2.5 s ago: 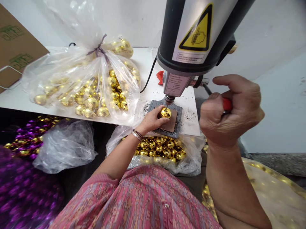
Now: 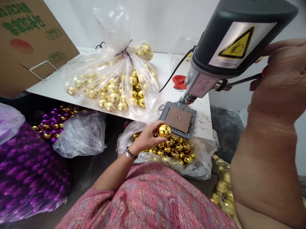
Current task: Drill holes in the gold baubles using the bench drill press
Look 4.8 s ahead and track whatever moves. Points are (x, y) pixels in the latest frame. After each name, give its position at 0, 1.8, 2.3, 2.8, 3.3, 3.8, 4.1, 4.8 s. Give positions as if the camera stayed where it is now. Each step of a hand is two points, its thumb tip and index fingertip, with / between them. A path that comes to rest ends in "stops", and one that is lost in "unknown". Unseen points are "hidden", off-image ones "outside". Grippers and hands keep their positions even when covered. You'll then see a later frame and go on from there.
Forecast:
drill press feed lever with red knob: (253, 78) hidden (250, 69) (251, 71) (252, 73) (243, 87) (250, 99) (240, 106)
gold bauble: hidden (155, 111) (172, 111) (177, 112) (179, 114) stops
left hand: (168, 140)/(167, 125) (152, 105)/(156, 110) (176, 113)/(175, 112) (179, 117)/(178, 109) (181, 120)/(182, 110) stops

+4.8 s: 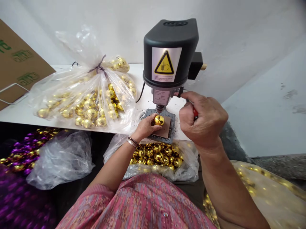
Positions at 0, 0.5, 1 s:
drill press feed lever with red knob: (194, 111) (193, 114) (187, 118)
right hand: (189, 104)/(181, 95) (189, 107)/(180, 95) (184, 114)/(178, 104)

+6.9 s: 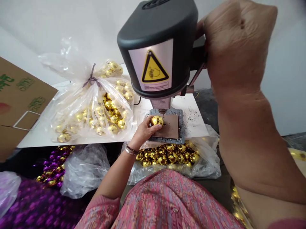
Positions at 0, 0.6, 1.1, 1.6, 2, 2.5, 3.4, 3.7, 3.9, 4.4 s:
drill press feed lever with red knob: (199, 71) (199, 77) (199, 83) (208, 116) (204, 122) (193, 110) (205, 82) (204, 84) (202, 85) (201, 69)
gold bauble: (157, 122) (164, 121) (165, 121) (165, 121) (166, 122) (166, 122) hidden hidden hidden hidden
gold bauble: hidden hidden hidden hidden hidden hidden hidden (125, 122) (116, 125) (148, 129)
left hand: (161, 125)/(159, 119) (169, 128)/(166, 117) (169, 129)/(167, 116) (169, 129)/(167, 116) (169, 129)/(167, 117) (169, 129)/(167, 117) (119, 125)/(121, 119) (127, 125)/(125, 119) (118, 124)/(119, 119) (148, 129)/(148, 121)

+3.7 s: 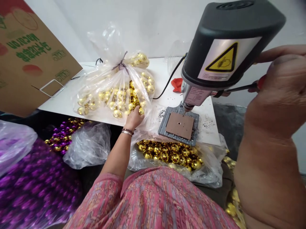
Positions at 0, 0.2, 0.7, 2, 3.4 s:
drill press feed lever with red knob: (249, 87) (247, 87) (245, 74) hidden (228, 105)
gold bauble: (140, 111) (135, 110) (164, 121) (180, 120) (181, 121)
left hand: (142, 115)/(140, 108) (138, 110)/(138, 106) (166, 121)/(165, 115) (182, 127)/(182, 116) (183, 127)/(182, 119)
right hand: (294, 63)/(247, 55) (294, 65)/(246, 56) (279, 27)/(262, 49) unknown

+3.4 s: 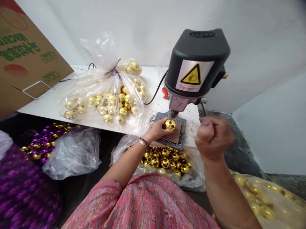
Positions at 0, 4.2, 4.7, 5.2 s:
drill press feed lever with red knob: (204, 111) hidden hidden (220, 85)
gold bauble: hidden (149, 147) (152, 153) (151, 126)
left hand: (172, 131)/(171, 123) (148, 157)/(153, 143) (150, 164)/(156, 148) (152, 127)/(153, 127)

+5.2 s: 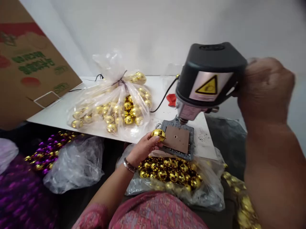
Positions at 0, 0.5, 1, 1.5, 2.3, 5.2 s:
drill press feed lever with red knob: (231, 94) (225, 97) (224, 98) (227, 99) (231, 132) (224, 96)
gold bauble: (158, 135) (170, 133) (174, 132) (177, 133) (177, 133) hidden
left hand: (160, 136)/(160, 136) (175, 137)/(172, 129) (178, 138)/(175, 128) (179, 140)/(177, 128) (180, 140)/(178, 126) (174, 136)/(169, 128)
right hand: (251, 58)/(237, 83) (248, 55)/(246, 76) (252, 52)/(252, 73) (249, 53)/(254, 74) (224, 129)/(220, 129) (247, 57)/(240, 75)

